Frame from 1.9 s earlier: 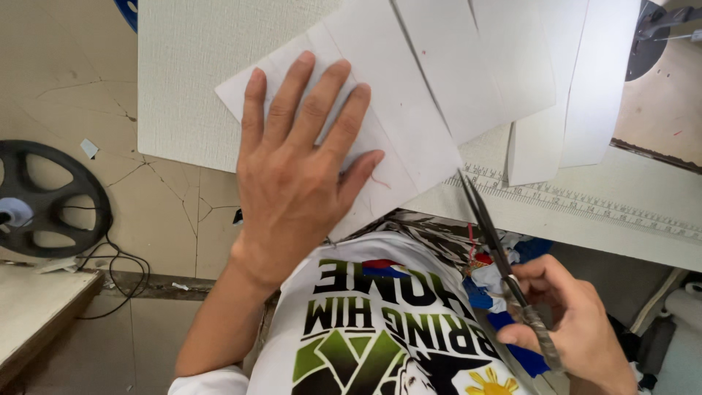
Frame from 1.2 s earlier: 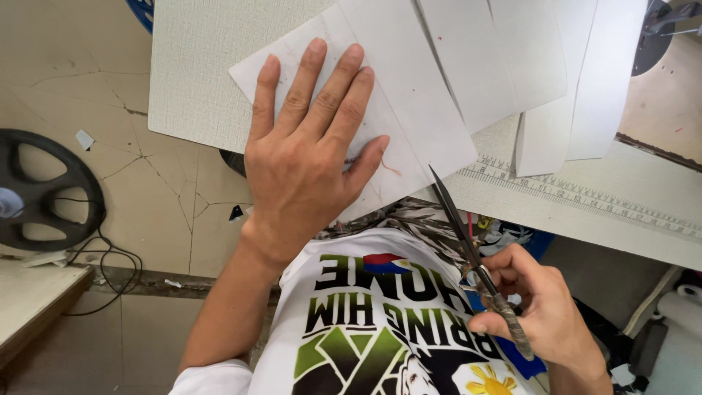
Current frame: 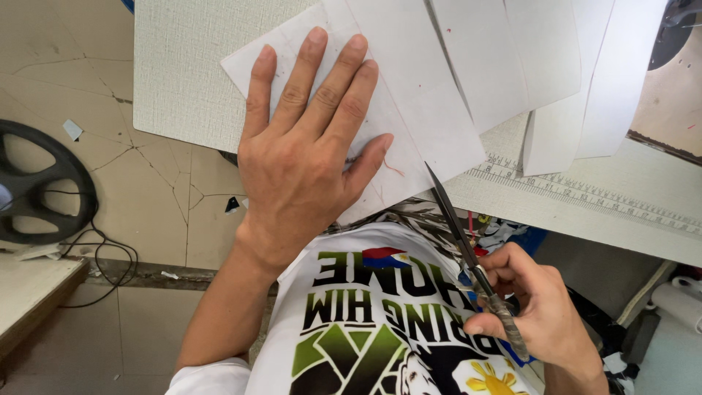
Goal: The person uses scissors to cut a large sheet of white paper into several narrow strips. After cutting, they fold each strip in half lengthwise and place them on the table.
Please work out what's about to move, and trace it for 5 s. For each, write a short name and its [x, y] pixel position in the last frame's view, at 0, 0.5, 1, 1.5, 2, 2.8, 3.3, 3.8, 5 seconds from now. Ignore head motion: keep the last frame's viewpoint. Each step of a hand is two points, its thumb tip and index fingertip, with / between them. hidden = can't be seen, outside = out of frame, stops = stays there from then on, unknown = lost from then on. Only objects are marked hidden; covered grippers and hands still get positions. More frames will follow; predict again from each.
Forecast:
large tailor's scissors with wrapped handles: [476, 269] [475, 267] [472, 261] [468, 248] [461, 233] [454, 217] [449, 203] [445, 185] [423, 135]
white paper sheet / strip: hidden [353, 106] [351, 103] [349, 97] [350, 93] [350, 86] [346, 77] [346, 75] [339, 67]
right hand: [473, 328]/[488, 281] [466, 318]/[490, 284] [459, 314]/[483, 278] [457, 301]/[483, 266] [449, 287]/[476, 249] [446, 278]/[469, 235] [441, 267]/[469, 230] [431, 257]/[465, 216] [406, 208]/[452, 169]

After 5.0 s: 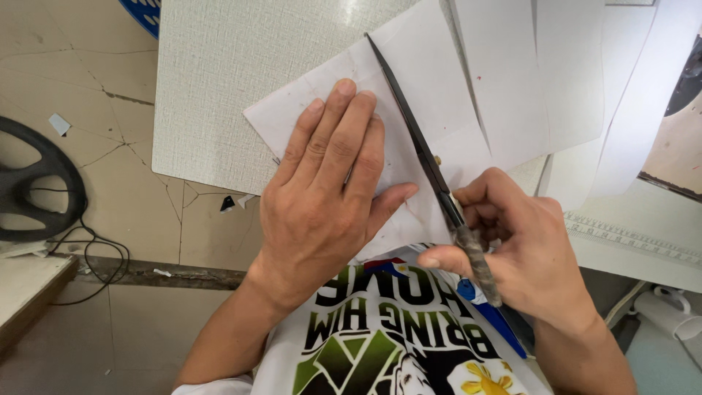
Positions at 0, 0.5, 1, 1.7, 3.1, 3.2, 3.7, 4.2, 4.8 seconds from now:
large tailor's scissors with wrapped handles: [441, 187] [489, 237] [468, 266] [466, 254] [501, 290] [489, 300] [465, 302] stops
white paper sheet / strip: [367, 132] [351, 159] [356, 156] [339, 158] [354, 163] [353, 160] [351, 154] stops
left hand: [421, 192]/[379, 118] [401, 171]/[379, 122] [401, 215]/[385, 162] [369, 249]/[343, 264] [372, 219]/[329, 149] [371, 218]/[330, 147] [369, 216]/[328, 145] [370, 217]/[328, 145] [376, 216]/[330, 143]
right hand: [424, 261]/[468, 219] [478, 320]/[495, 258] [459, 326]/[483, 284] [448, 312]/[481, 279] [494, 355]/[512, 307] [483, 363]/[499, 311] [461, 362]/[481, 316] [458, 365]/[477, 315] [450, 352]/[478, 317]

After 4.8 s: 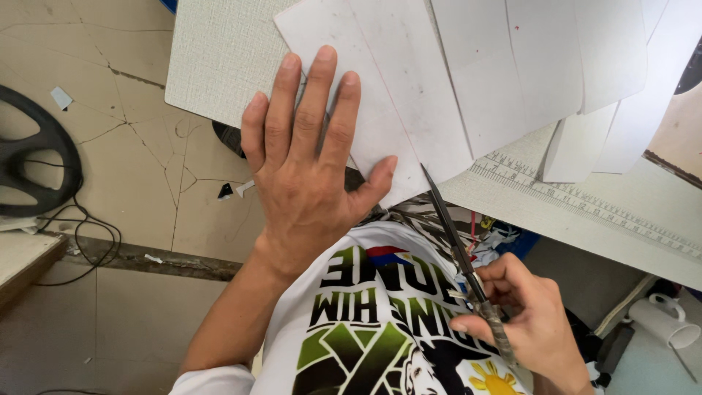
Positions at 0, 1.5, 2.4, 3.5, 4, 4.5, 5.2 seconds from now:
large tailor's scissors with wrapped handles: [468, 272] [453, 237] [443, 210] [435, 178] [430, 167] [421, 145] [419, 134]
white paper sheet / strip: [375, 88] [378, 87] [378, 84] [377, 74] [376, 71] [373, 72] [362, 86]
right hand: [454, 324]/[483, 291] [442, 304]/[467, 260] [432, 287]/[459, 242] [421, 259]/[461, 220] [419, 246]/[459, 208] [408, 229]/[453, 191] [409, 219]/[458, 184]

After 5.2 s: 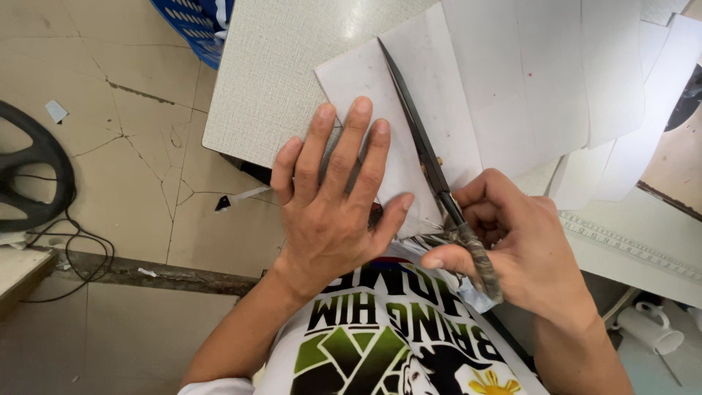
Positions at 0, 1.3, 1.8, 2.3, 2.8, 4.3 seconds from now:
large tailor's scissors with wrapped handles: [437, 181] [654, 278] [645, 235] [697, 278] stops
white paper sheet / strip: [384, 137] [387, 189] [424, 284] [467, 285] [403, 220] [591, 273]
left hand: [413, 193]/[386, 122] [401, 222]/[427, 207] [408, 302]/[367, 256] [463, 271]/[468, 264] [217, 204]/[173, 132] [537, 295]/[557, 291]
right hand: [427, 259]/[470, 222] [591, 304]/[640, 280] [592, 266]/[635, 245] [479, 297]/[517, 273] [424, 244]/[444, 219] [560, 291]/[605, 304]

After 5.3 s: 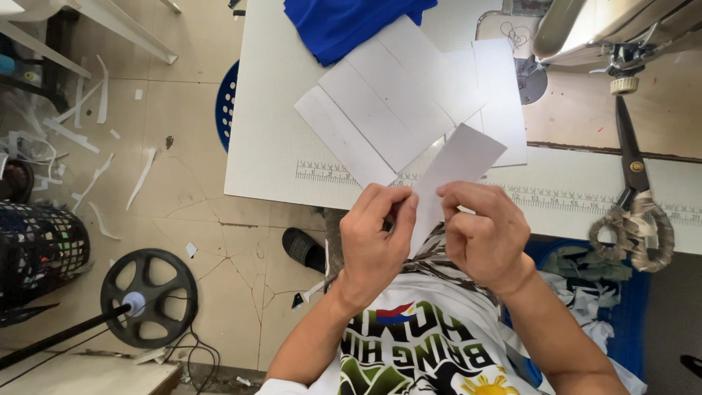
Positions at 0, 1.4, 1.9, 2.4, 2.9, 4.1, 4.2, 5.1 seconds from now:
white paper sheet / strip: [444, 181] [398, 198] [358, 214] [375, 210] [358, 202] [310, 144] stops
white paper strip: [343, 138] [343, 138] [343, 138] [343, 138] [343, 138] [432, 154] [430, 165] [444, 172]
white paper strip: hidden hidden [508, 215] [439, 212] [369, 211] [309, 138] stops
left hand: [412, 194]/[414, 195] [382, 196]/[381, 211] [342, 209]/[350, 218] [354, 214]/[365, 206] [350, 206]/[359, 195] [418, 212]/[416, 184] [421, 202]/[427, 208] [410, 203]/[419, 197]
right hand: [453, 202]/[449, 225] [461, 187]/[446, 209] [489, 193]/[482, 190] [440, 229]/[432, 227] [398, 231]/[369, 222] [453, 205]/[470, 198] [448, 209]/[464, 206] [421, 193]/[436, 177]

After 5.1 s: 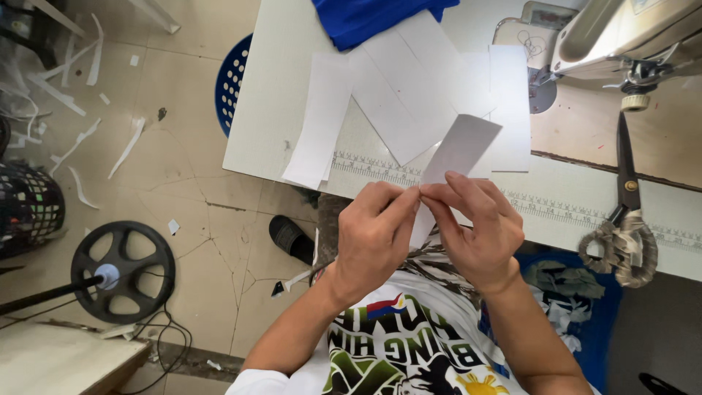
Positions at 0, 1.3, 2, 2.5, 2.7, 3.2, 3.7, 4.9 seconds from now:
white paper strip: [450, 170] [423, 178] [428, 182] [388, 168] [396, 175] [320, 133] [314, 117] [310, 127]
left hand: [414, 196]/[424, 191] [394, 191]/[399, 191] [399, 202]/[405, 199] [371, 192]/[376, 193] [369, 193]/[374, 194] [303, 156]/[309, 160] [289, 129]/[294, 129] [295, 129]/[284, 115]
right hand: [425, 188]/[444, 172] [443, 187]/[441, 190] [436, 193]/[435, 200] [446, 201]/[440, 198] [439, 191]/[437, 193] [497, 176]/[486, 188] [386, 183]/[403, 163] [371, 193]/[384, 149]

